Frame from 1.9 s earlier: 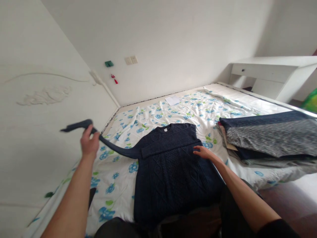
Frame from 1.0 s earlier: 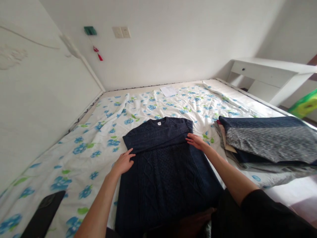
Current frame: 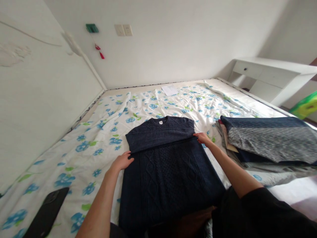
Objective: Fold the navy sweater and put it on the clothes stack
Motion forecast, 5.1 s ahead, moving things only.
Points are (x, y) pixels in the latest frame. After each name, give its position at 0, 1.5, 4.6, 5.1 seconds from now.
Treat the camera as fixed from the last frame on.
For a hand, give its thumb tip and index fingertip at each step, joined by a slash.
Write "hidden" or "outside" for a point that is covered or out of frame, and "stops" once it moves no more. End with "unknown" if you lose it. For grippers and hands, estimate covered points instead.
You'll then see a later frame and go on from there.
navy cable-knit sweater: (167, 172) (165, 166) (170, 177) (170, 174)
left hand: (133, 159)/(133, 156) (150, 137)/(143, 134) (130, 225)/(129, 207) (127, 230)/(124, 217)

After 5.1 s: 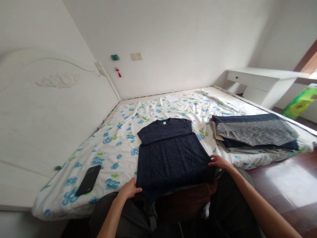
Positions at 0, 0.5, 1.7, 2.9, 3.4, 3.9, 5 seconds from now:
right hand: (207, 164)/(208, 160) (200, 150)/(202, 149) (188, 129)/(187, 129) (204, 146)/(200, 145) (191, 163)/(191, 161) (191, 175)/(188, 173) unknown

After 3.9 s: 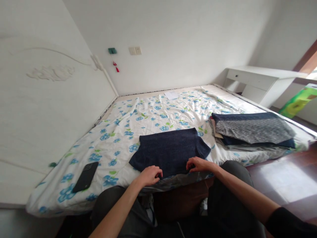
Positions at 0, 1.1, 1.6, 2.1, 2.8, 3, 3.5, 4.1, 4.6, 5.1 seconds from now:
left hand: (158, 179)/(162, 178) (145, 144)/(141, 146) (148, 145)/(144, 146) (148, 143)/(145, 141) (165, 173)/(164, 169) (163, 174)/(162, 175) (143, 169)/(143, 167) (144, 175)/(140, 173) (140, 154)/(139, 150) (146, 156)/(144, 150)

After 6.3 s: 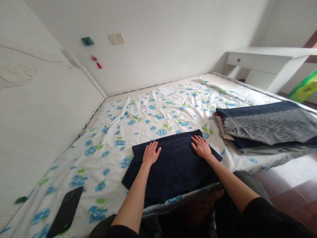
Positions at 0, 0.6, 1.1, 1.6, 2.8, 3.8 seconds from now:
left hand: (160, 148)/(158, 143) (143, 151)/(140, 145) (144, 151)/(141, 145) (134, 144)/(133, 143) (147, 150)/(143, 145) (147, 150)/(144, 145)
right hand: (192, 143)/(191, 137) (147, 153)/(152, 141) (187, 136)/(188, 131) (192, 132)/(195, 133) (200, 139)/(202, 138) (175, 142)/(174, 136)

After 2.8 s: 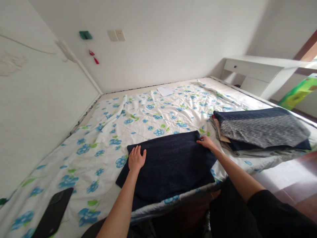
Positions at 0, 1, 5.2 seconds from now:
navy cable-knit sweater: (167, 167) (168, 166) (301, 111)
left hand: (145, 150)/(141, 145) (145, 150)/(141, 145) (255, 139)/(248, 136)
right hand: (198, 141)/(200, 140) (173, 143)/(172, 137) outside

